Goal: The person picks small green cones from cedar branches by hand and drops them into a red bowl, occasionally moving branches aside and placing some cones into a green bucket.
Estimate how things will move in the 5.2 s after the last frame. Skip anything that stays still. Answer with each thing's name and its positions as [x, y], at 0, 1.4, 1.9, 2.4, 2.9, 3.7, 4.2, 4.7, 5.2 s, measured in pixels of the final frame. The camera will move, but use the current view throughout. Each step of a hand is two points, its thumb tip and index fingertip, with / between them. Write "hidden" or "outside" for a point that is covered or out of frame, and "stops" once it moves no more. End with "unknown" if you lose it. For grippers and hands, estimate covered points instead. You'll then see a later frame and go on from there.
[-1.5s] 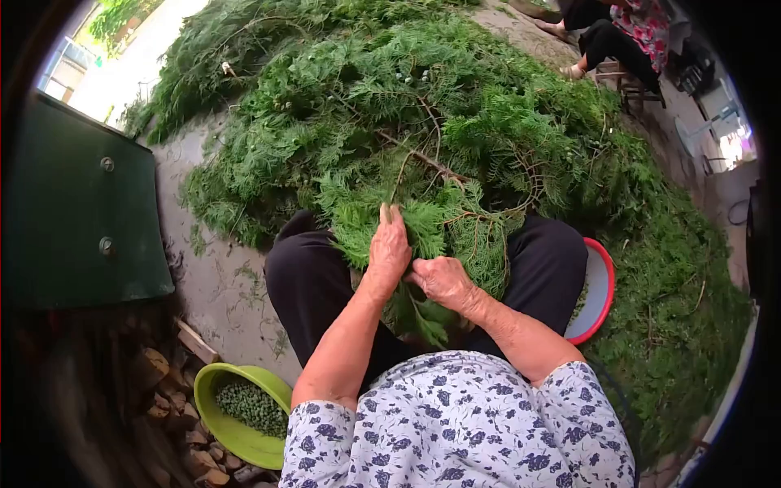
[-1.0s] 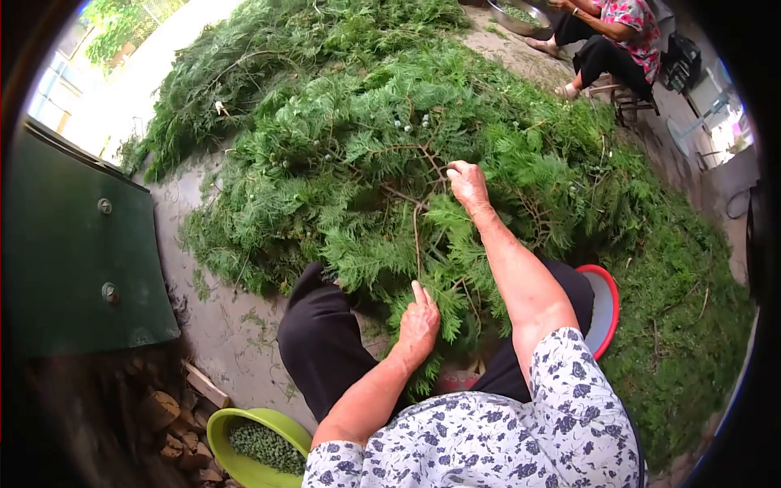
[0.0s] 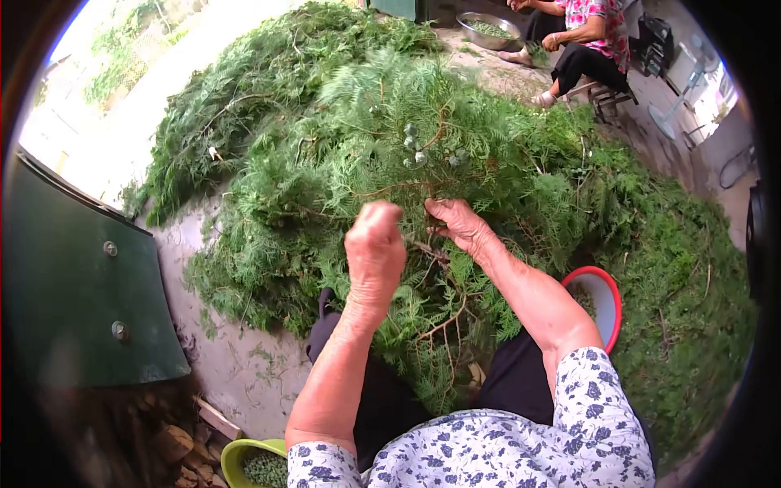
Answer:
large cedar branch with cones: [415, 177] [395, 167] [404, 150] [397, 153] [399, 152] [395, 153] [392, 157] [398, 153] [393, 158]
handful of green cones: hidden hidden hidden hidden hidden [438, 155] [438, 161] [442, 166] [447, 172]
left hand: [391, 215]/[398, 214] [405, 171]/[406, 170] [418, 167]/[417, 163] [409, 160]/[409, 164] [417, 165]/[414, 163] [405, 159]/[411, 163] [412, 165]/[410, 172] [419, 169]/[418, 173] [400, 165]/[403, 170]
right hand: [428, 201]/[427, 213] [430, 200]/[439, 201] [435, 149]/[438, 152] [422, 156]/[426, 151] [423, 153]/[427, 157] [443, 149]/[439, 143] [441, 155]/[441, 147] [435, 150]/[432, 155] [442, 150]/[440, 152]

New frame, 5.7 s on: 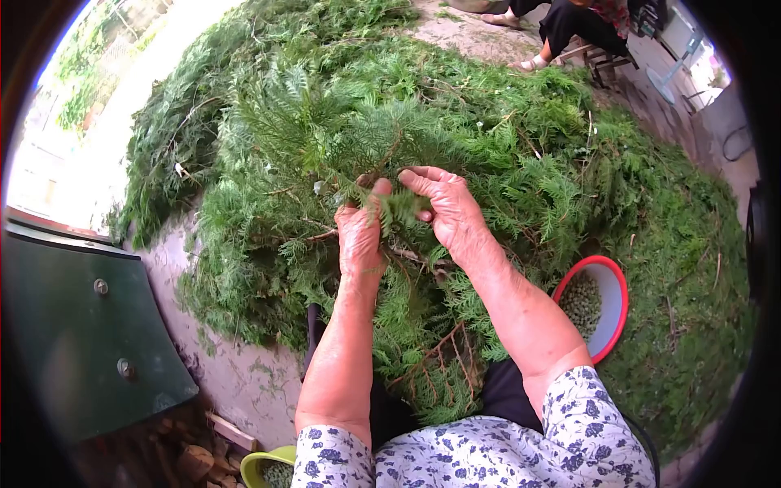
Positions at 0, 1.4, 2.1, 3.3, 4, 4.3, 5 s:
large cedar branch with cones: [360, 177] [370, 169] [349, 160] [358, 158] [360, 158] [366, 157] [351, 158]
handful of green cones: hidden hidden [413, 187] [412, 183] [432, 189] [428, 187] [416, 183]
left hand: [382, 184]/[375, 178] [410, 186]/[403, 172] [380, 177]/[389, 180] [394, 182]/[398, 180] [386, 180]/[394, 177] [399, 184]/[401, 180] [381, 176]/[383, 181]
right hand: [406, 173]/[407, 171] [391, 178]/[388, 162] [401, 167]/[389, 160] [385, 177]/[390, 155] [411, 152]/[407, 153] [392, 167]/[397, 150] [412, 143]/[401, 153]

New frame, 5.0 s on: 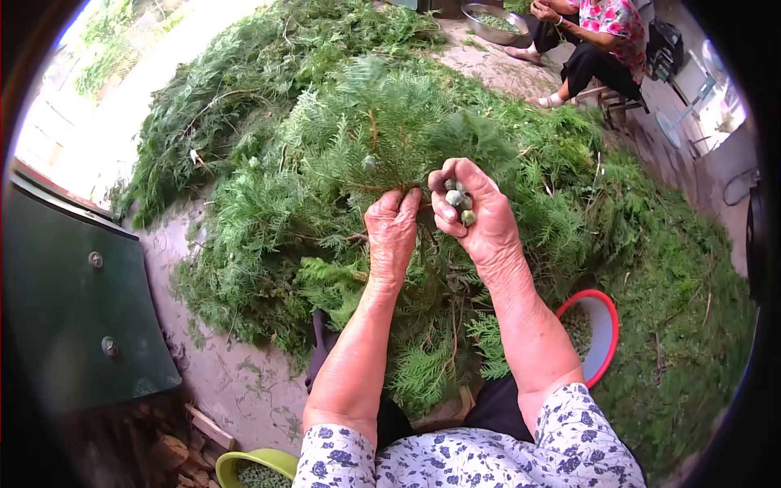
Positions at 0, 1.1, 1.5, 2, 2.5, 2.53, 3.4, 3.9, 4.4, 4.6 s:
large cedar branch with cones: [390, 171] [407, 169] [416, 173] [447, 217] [454, 214] [461, 215] [464, 293] [460, 307] [402, 247] [398, 232]
handful of green cones: [458, 201] [464, 203] [478, 202] [607, 307] hidden hidden hidden hidden hidden hidden
left hand: [417, 191]/[416, 196] [440, 213]/[442, 216] [434, 203]/[433, 209] [438, 229]/[431, 212] [484, 259]/[458, 207] [489, 261]/[465, 209] [505, 321]/[507, 298] [418, 371]/[414, 374] [327, 263]/[325, 254] [320, 242]/[315, 239]
right hand: [459, 165]/[447, 173] [462, 160]/[448, 172] [488, 167]/[464, 168] [626, 289]/[610, 289] [623, 308]/[616, 305] [625, 299]/[619, 296] [456, 290]/[442, 283] [489, 337]/[482, 327] [500, 258]/[499, 243] [490, 246]/[495, 229]

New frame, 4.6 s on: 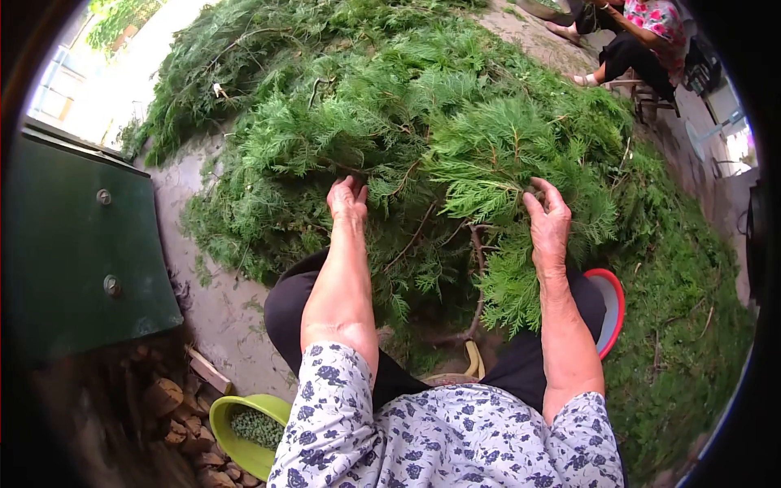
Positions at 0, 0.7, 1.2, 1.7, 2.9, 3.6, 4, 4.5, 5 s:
large cedar branch with cones: [433, 171] [393, 194] [379, 230] [428, 222] [443, 207] [434, 192] [386, 194] [424, 201] [426, 203]
left hand: [347, 175]/[341, 173] [319, 199]/[324, 195] [429, 250]/[418, 261] [494, 263]/[480, 264] [405, 263]/[401, 235] [438, 253]/[440, 248] [451, 250]/[445, 237] [432, 272]/[436, 240] [427, 280]/[423, 252]
right hand: [527, 196]/[533, 180] [457, 279]/[454, 268] [465, 311]/[456, 298] [509, 276]/[523, 260] [477, 252]/[466, 234] [451, 252]/[447, 237] [454, 245]/[449, 245] stops

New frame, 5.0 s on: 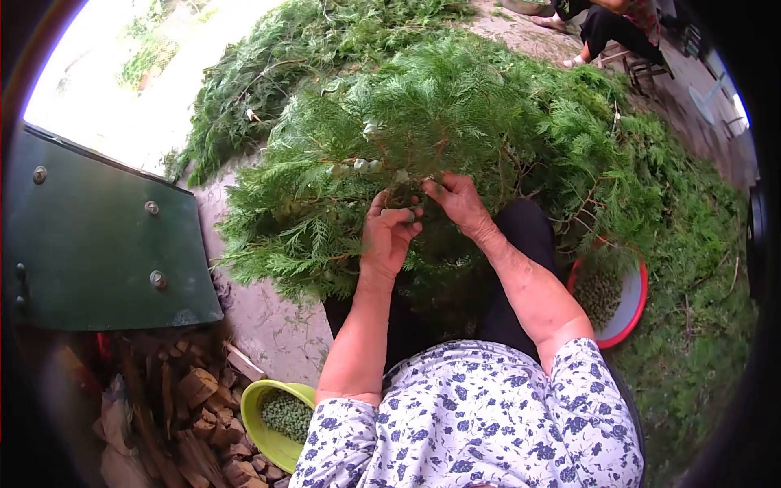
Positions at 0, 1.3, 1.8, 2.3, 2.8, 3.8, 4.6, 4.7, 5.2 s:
large cedar branch with cones: [397, 152] [392, 168] [390, 173] [400, 157] [441, 163] [429, 142] [400, 144] [397, 147] [391, 146]
handful of green cones: [411, 216] [387, 237] [386, 257] [399, 256] [635, 259] hidden hidden hidden hidden
left hand: [403, 207]/[400, 188] [384, 222]/[392, 213] [381, 237]/[387, 217] [371, 237]/[406, 230] [634, 218]/[634, 228] [419, 164]/[421, 160] [409, 159]/[411, 164] [407, 159]/[410, 162] [405, 155]/[407, 157]
right hand: [425, 183]/[424, 190] [417, 197]/[426, 206] [416, 196]/[424, 207] [428, 180]/[432, 189] [421, 186]/[431, 196] [450, 174]/[449, 190] [430, 179]/[434, 168] [437, 179]/[435, 167] [439, 175]/[434, 165]

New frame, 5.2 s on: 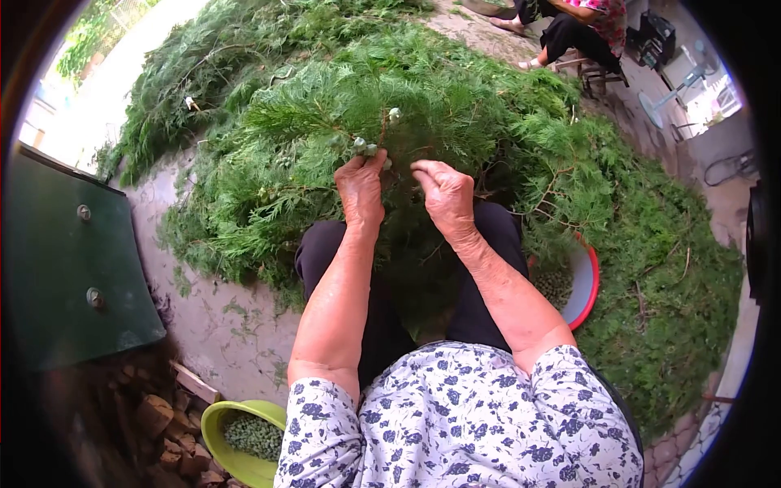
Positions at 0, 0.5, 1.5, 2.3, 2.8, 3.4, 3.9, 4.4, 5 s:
large cedar branch with cones: [366, 140] [368, 140] [370, 140] [371, 135] [376, 131] [375, 135] [372, 132] [379, 131] [383, 131]
handful of green cones: hidden hidden [410, 163] [411, 152] [438, 129] [426, 132] [467, 135] [471, 138] [476, 143]
left hand: [382, 151]/[383, 153] [383, 152]/[383, 151] [387, 151]/[390, 157] [393, 155]/[395, 156] [395, 160]/[396, 166] [396, 160]/[396, 165] [397, 164]/[397, 167] [403, 164]/[404, 164] [402, 159]/[401, 165]
right hand: [421, 175]/[416, 164] [423, 178]/[420, 168] [411, 163]/[407, 154] [402, 135]/[399, 126] [426, 120]/[432, 115] [412, 134]/[421, 121] [462, 101]/[458, 109] [422, 142]/[407, 131] [478, 114]/[469, 113]

